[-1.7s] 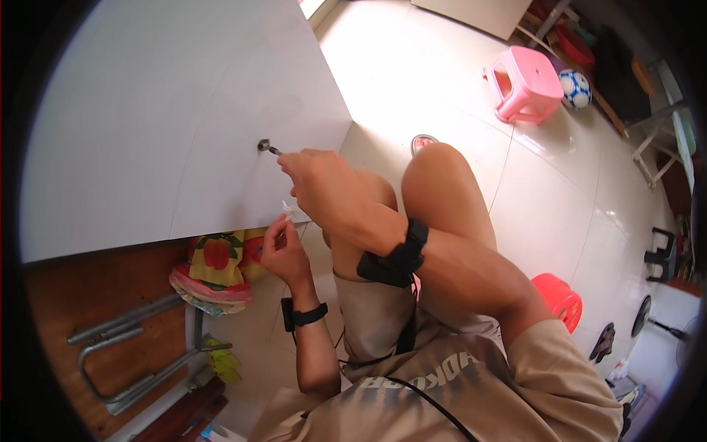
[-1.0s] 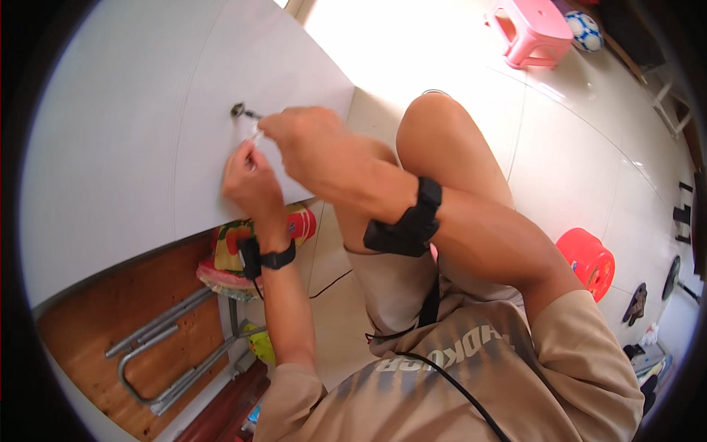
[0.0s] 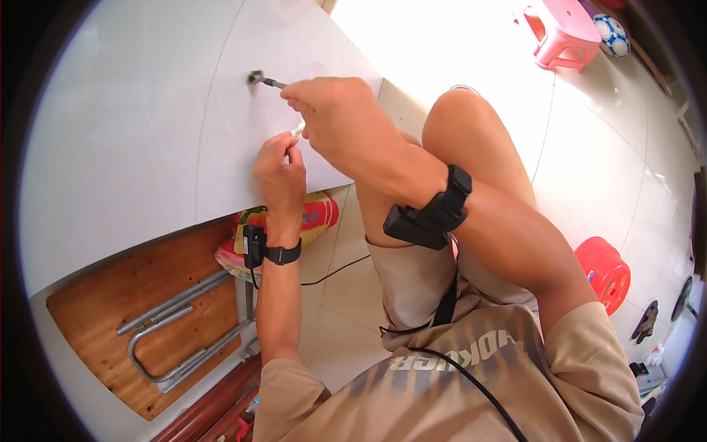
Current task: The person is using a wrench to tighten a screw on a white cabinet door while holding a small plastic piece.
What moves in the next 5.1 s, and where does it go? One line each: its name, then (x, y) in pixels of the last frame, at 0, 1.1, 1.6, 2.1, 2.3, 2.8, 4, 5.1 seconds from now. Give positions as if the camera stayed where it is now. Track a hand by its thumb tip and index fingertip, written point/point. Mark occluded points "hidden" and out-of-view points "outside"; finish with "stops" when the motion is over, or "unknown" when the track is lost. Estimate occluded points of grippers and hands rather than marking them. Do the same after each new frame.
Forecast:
small metal tool with gray handle: (279, 85) (322, 43) (362, 21) (305, 60) (306, 58) (308, 51) (345, 3) outside
left hand: (290, 145)/(292, 138) (337, 82)/(335, 91) (324, 63)/(322, 68) (281, 127)/(288, 125) (263, 118)/(272, 111) (304, 79)/(308, 82) (347, 69)/(349, 69) (349, 65)/(343, 70)
right hand: (305, 115)/(301, 108) (332, 56)/(319, 48) (364, 23)/(348, 16) (310, 68)/(319, 72) (299, 40)/(312, 55) (326, 52)/(314, 57) (374, 8)/(349, 5) outside/(358, 7)

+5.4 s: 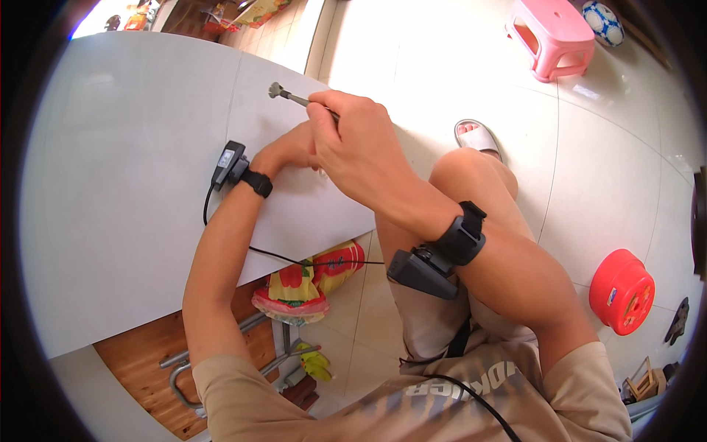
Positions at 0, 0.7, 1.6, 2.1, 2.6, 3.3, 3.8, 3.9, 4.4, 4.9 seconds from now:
small metal tool with gray handle: (304, 103) (295, 127) (290, 151) (283, 163) (258, 173) (265, 203) (268, 227) (272, 223) (268, 209) (275, 223)
crumpled white tissue: hidden (253, 149) (242, 121) (262, 154) (250, 182) (214, 210) (226, 223) (227, 226) (230, 220) (252, 259)
left hand: (334, 154)/(329, 156) (251, 172)/(256, 172) (249, 143)/(251, 145) (266, 180)/(267, 182) (252, 207)/(252, 210) (229, 233)/(232, 229) (242, 243)/(245, 240) (242, 244)/(243, 240) (232, 237)/(233, 228) (260, 268)/(259, 265)
right hand: (323, 104)/(318, 116) (316, 129)/(305, 143) (309, 164)/(301, 156) (302, 183)/(293, 170) (275, 179)/(271, 171) (297, 224)/(276, 204) (301, 234)/(278, 213) (303, 237)/(281, 219) (296, 227)/(278, 211) (311, 244)/(289, 225)

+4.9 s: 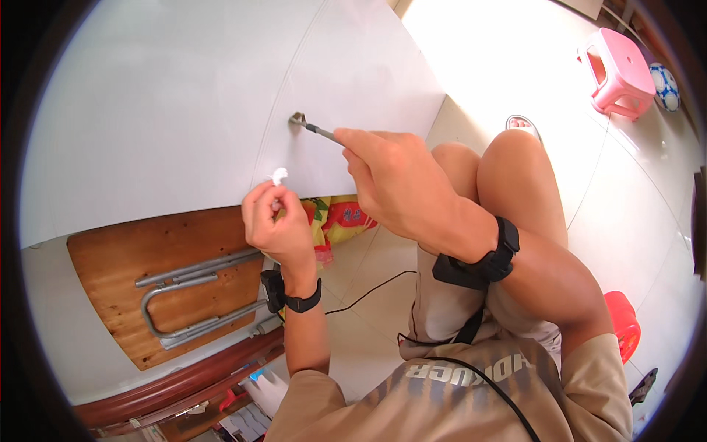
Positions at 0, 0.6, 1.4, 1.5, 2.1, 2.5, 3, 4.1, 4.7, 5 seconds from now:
small metal tool with gray handle: (330, 136) (336, 164) (333, 110) (335, 109) (336, 127) (325, 156) (313, 179) (328, 145) (341, 125) (352, 122)
crumpled white tissue: (278, 177) (334, 172) (380, 200) (386, 200) (296, 158) (333, 176) (319, 173) (350, 183) (301, 145) (316, 150)
left hand: (284, 190)/(285, 186) (335, 186)/(336, 180) (374, 209)/(374, 219) (382, 211)/(383, 221) (298, 173)/(301, 171) (342, 187)/(340, 181) (325, 190)/(327, 188) (349, 193)/(350, 193) (307, 160)/(308, 160) (371, 189)/(366, 187)
right hand: (363, 171)/(346, 144) (364, 193)/(357, 177) (375, 147)/(351, 121) (378, 146)/(353, 119) (356, 148)/(351, 133) (352, 199)/(358, 190) (344, 215)/(341, 202) (365, 182)/(351, 158) (366, 165)/(359, 150) (369, 162)/(350, 135)

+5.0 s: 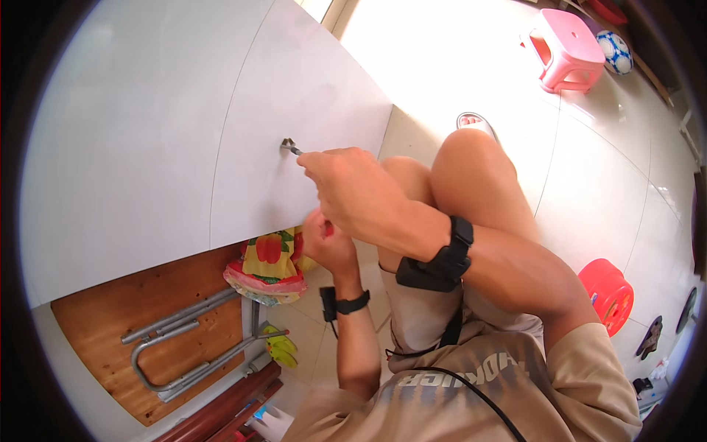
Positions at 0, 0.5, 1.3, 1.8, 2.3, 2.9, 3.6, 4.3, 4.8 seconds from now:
small metal tool with gray handle: (298, 152) (287, 136) (352, 57) (374, 64) (293, 170) (296, 203) (285, 205) (285, 229) (290, 224)
crumpled white tissue: (270, 185) (294, 189) hidden hidden (322, 245) (300, 251) (309, 249) (323, 241) (330, 228)
left hand: (331, 214)/(325, 213) (299, 201)/(298, 202) (325, 92)/(323, 95) (349, 114)/(351, 115) (328, 235)/(325, 230) (292, 259)/(285, 246) (294, 256)/(296, 243) (310, 249)/(311, 242) (324, 243)/(321, 240)
right hand: (321, 190)/(298, 167) (314, 175)/(295, 155) (352, 91)/(343, 68) (371, 73)/(361, 59) (333, 190)/(310, 179) (332, 228)/(323, 219) (317, 215)/(299, 207) (325, 229)/(291, 227) (329, 230)/(294, 219)

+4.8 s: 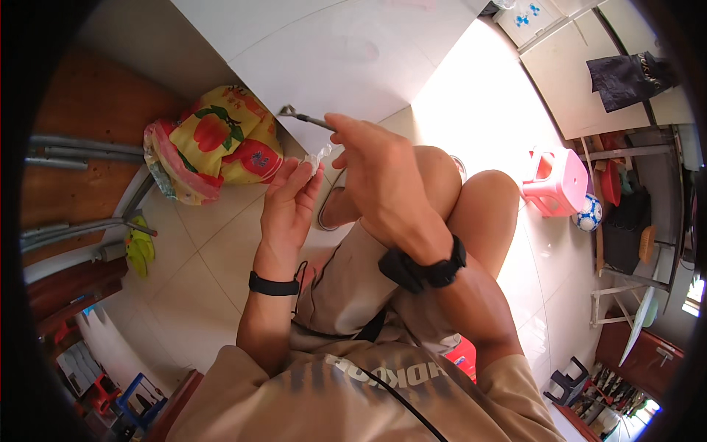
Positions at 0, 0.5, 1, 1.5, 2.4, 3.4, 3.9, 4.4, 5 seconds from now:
small metal tool with gray handle: (320, 123) (340, 112) (372, 95) (379, 94) (323, 123) (388, 87) (410, 76) (397, 71) (411, 63)
crumpled white tissue: (316, 158) (311, 161) (323, 146) (314, 97) (296, 168) (318, 153) (324, 150) (345, 108) (345, 142)
left hand: (300, 168)/(295, 162) (297, 166)/(299, 159) (307, 156)/(308, 145) (314, 116)/(312, 106) (303, 180)/(302, 175) (315, 163)/(313, 160) (317, 161)/(317, 157) (335, 122)/(335, 120) (338, 150)/(336, 151)
right hand: (353, 160)/(333, 122) (365, 141)/(349, 115) (389, 119)/(375, 98) (401, 111)/(392, 95) (358, 153)/(339, 123) (410, 119)/(401, 92) (425, 100)/(415, 87) (412, 94)/(404, 83) (417, 89)/(409, 76)

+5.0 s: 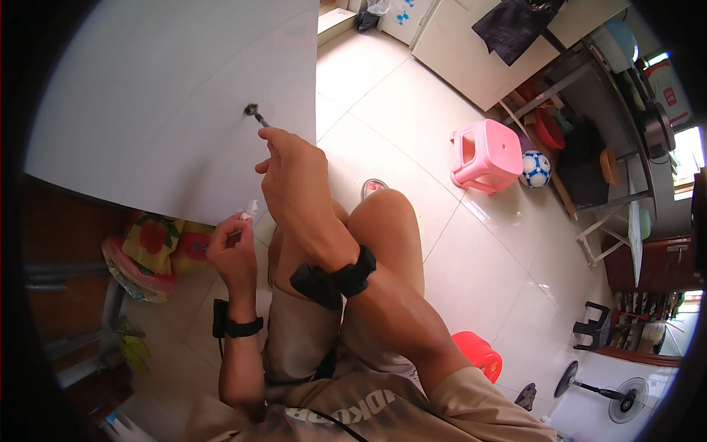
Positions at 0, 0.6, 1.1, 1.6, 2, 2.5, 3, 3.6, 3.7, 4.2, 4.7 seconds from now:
small metal tool with gray handle: (264, 124) (283, 103) (268, 132) (314, 128) (335, 128) (342, 128) (286, 137) (242, 168) (234, 156) (297, 125) (343, 107)
crumpled white tissue: (250, 211) (238, 213) (227, 199) (271, 98) (306, 52) hidden hidden hidden hidden (250, 135) (325, 118)
left hand: (246, 220)/(245, 221) (237, 224)/(235, 227) (229, 202)/(226, 205) (264, 113)/(267, 112) (299, 67)/(299, 69) (293, 98)/(288, 101) (236, 250)/(234, 244) (236, 253)/(230, 253) (221, 243)/(218, 246) (226, 133)/(216, 132) (316, 123)/(315, 121)
right hand: (275, 146)/(269, 135) (285, 130)/(277, 120) (278, 170)/(266, 151) (301, 170)/(300, 163) (312, 167)/(316, 160) (314, 176)/(320, 165) (268, 203)/(277, 190) (247, 217)/(243, 197) (247, 209)/(246, 191) (333, 104)/(339, 113) (342, 110)/(338, 107)

